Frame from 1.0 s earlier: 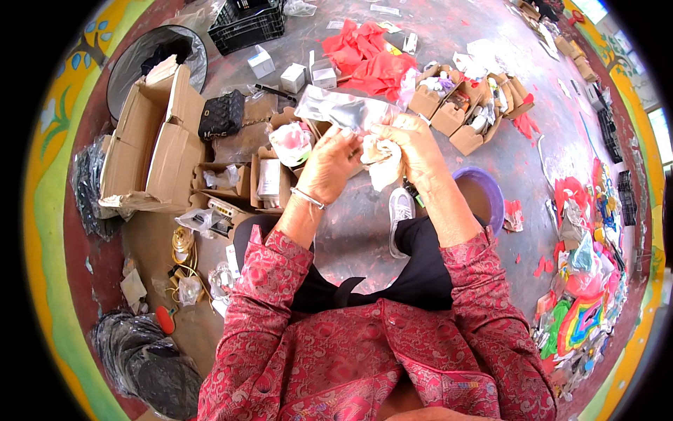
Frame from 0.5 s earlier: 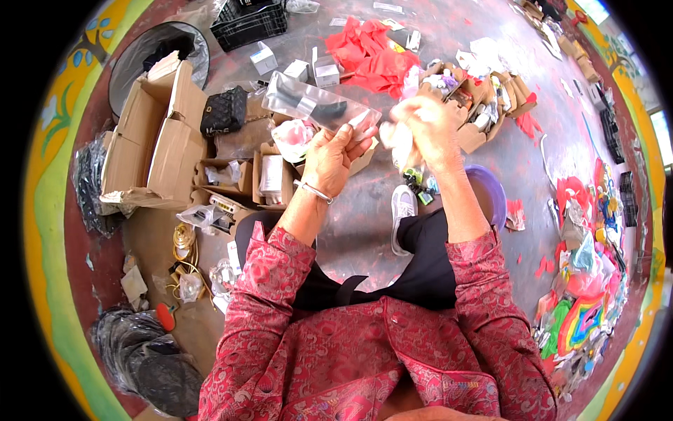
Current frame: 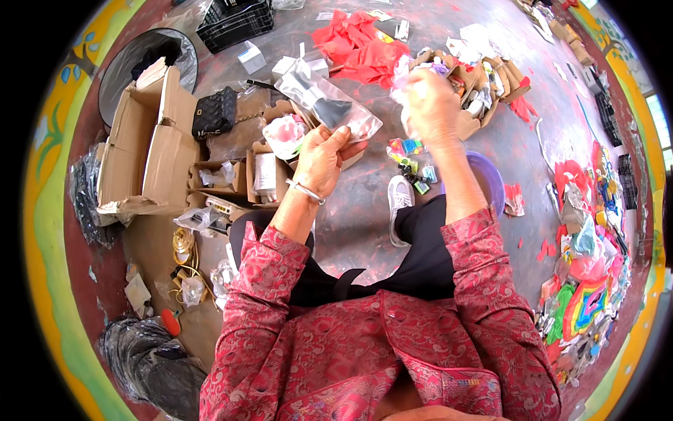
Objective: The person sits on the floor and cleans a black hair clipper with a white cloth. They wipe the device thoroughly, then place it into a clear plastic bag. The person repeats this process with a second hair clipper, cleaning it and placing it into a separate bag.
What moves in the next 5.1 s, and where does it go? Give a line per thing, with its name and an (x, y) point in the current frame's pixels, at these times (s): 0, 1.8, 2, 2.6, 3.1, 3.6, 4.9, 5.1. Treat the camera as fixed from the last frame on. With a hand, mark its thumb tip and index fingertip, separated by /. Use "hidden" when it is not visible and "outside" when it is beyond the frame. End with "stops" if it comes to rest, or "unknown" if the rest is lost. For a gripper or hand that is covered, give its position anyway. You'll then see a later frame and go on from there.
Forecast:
black brush-shaped tool in a clear plastic bag: (326, 103) (354, 87) (358, 97) (383, 132) (348, 141) (347, 146) (354, 176) (350, 156)
white cloth: (408, 114) (401, 107) (404, 90) (435, 133) (414, 170) (388, 149) (383, 173) (386, 164)
left hand: (345, 128)/(352, 133) (337, 124)/(342, 118) (346, 126)/(348, 121) (354, 140)/(359, 129) (323, 114)/(332, 114) (316, 110)/(329, 111) (331, 116)/(346, 122) (320, 110)/(341, 109)
right hand: (407, 89)/(411, 81) (399, 84)/(404, 75) (401, 85)/(404, 76) (420, 91)/(416, 85) (374, 158)/(380, 155) (369, 125)/(376, 121) (346, 150)/(373, 159) (351, 128)/(366, 146)

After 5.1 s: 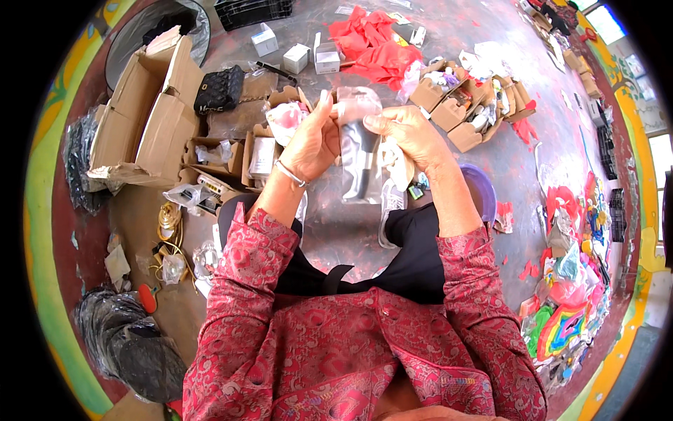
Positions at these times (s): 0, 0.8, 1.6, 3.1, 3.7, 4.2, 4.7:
black brush-shaped tool in a clear plastic bag: (361, 149) (360, 155) (359, 151) (355, 153) (351, 131) (358, 104) (383, 137)
white cloth: (395, 163) (400, 147) (423, 127) (410, 101) (402, 132) (418, 160) (444, 165)
left hand: (338, 98)/(359, 101) (359, 123)/(368, 119) (354, 125)/(365, 121) (355, 124)/(367, 120) (334, 107)/(340, 96) (321, 104)/(320, 96) (356, 129)/(368, 121)
right hand: (367, 122)/(378, 142) (387, 105)/(384, 117) (445, 76)/(432, 85) (410, 95)/(414, 89) (397, 108)/(391, 117) (395, 137)/(393, 142) (426, 145)/(429, 147)

